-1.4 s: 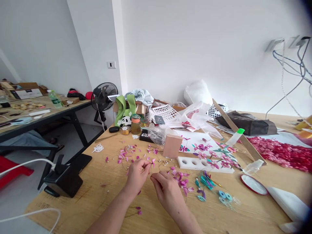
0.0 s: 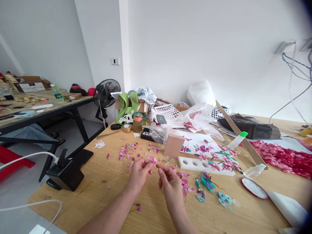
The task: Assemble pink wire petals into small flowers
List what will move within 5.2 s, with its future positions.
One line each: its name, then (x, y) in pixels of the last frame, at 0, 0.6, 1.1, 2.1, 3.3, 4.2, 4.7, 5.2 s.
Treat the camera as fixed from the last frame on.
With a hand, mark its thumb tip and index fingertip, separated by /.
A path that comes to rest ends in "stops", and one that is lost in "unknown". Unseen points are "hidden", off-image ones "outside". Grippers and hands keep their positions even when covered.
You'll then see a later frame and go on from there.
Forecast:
pink wire flower sprig: (153, 161) (159, 167) (160, 169) (161, 169) (165, 173) (169, 185) (157, 167) (168, 191)
left hand: (154, 162)/(153, 167) (156, 167)/(157, 172) (155, 172)/(160, 174) (156, 171)/(159, 173) (161, 173)/(162, 177) (164, 182)/(166, 189) (152, 167)/(155, 172) (166, 188)/(169, 194)
right hand: (159, 168)/(157, 167) (159, 170)/(159, 173) (161, 171)/(161, 175) (161, 170)/(163, 177) (164, 171)/(165, 178) (166, 172)/(167, 180) (157, 180)/(155, 186) (164, 176)/(165, 183)

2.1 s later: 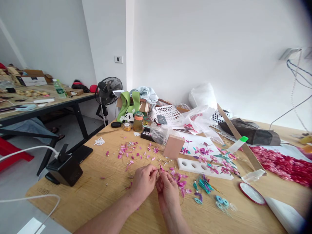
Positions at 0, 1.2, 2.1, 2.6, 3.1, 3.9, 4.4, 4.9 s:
pink wire flower sprig: (160, 169) (164, 173) (168, 185) (156, 167) (166, 191) (153, 165) (153, 158) (159, 167)
left hand: (155, 171)/(158, 173) (160, 172)/(161, 177) (163, 182)/(165, 189) (151, 167)/(154, 172) (164, 188)/(168, 194) (154, 164)/(153, 167) (152, 161)/(151, 162) (157, 167)/(157, 170)
right hand: (160, 170)/(162, 177) (163, 171)/(164, 179) (165, 173)/(166, 180) (155, 179)/(154, 186) (163, 176)/(163, 183) (152, 177)/(152, 183) (166, 171)/(165, 167) (163, 172)/(161, 177)

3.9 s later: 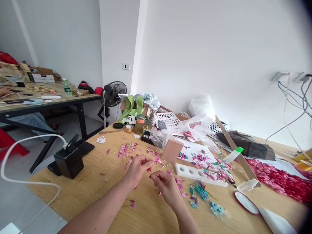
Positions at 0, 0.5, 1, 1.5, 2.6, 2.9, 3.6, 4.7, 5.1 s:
pink wire flower sprig: (153, 163) (154, 156) (159, 165) (161, 168) (159, 167) (160, 168) (165, 170) (162, 168) (162, 168)
left hand: (155, 162)/(153, 165) (152, 159)/(151, 161) (157, 165)/(157, 168) (158, 167)/(158, 170) (154, 169)/(155, 174) (155, 170)/(156, 175) (164, 174)/(163, 175) (159, 169)/(159, 172) (160, 171)/(158, 173)
right hand: (152, 175)/(151, 181) (165, 169)/(164, 166) (162, 169)/(160, 175) (167, 168)/(163, 173) (159, 171)/(159, 171) (160, 170)/(159, 173) (165, 169)/(166, 174) (161, 168)/(161, 175) (160, 169)/(160, 175)

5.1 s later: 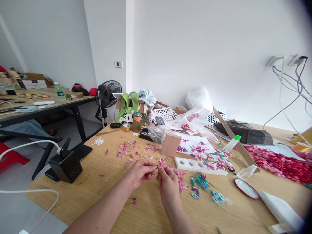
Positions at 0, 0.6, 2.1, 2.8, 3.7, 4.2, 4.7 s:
pink wire flower sprig: (160, 164) (161, 164) (151, 159) (166, 180) (160, 158) (152, 155) (160, 180)
left hand: (159, 167)/(157, 169) (160, 168)/(159, 170) (146, 162)/(150, 166) (162, 178)/(163, 179) (157, 167)/(156, 167) (146, 159)/(148, 163) (153, 173)/(156, 179)
right hand: (159, 165)/(159, 170) (160, 164)/(161, 171) (152, 173)/(149, 178) (164, 164)/(162, 169) (163, 162)/(161, 166) (151, 172)/(149, 177) (161, 167)/(160, 173)

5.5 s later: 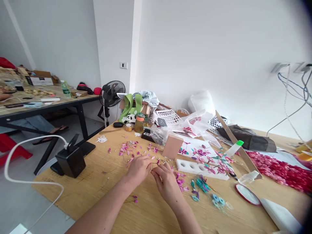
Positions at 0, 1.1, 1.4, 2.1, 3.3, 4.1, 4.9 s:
pink wire flower sprig: (155, 163) (156, 163) (161, 181) (160, 156) (157, 152) (152, 150) (165, 162)
left hand: (149, 163)/(151, 168) (151, 162)/(154, 167) (156, 173)/(158, 179) (156, 160)/(155, 161) (155, 158)/(153, 160) (151, 155)/(149, 158) (161, 166)/(159, 170)
right hand: (153, 171)/(152, 177) (152, 172)/(151, 179) (161, 168)/(161, 176) (151, 172)/(151, 181) (165, 164)/(165, 165) (167, 164)/(165, 167) (161, 165)/(160, 168)

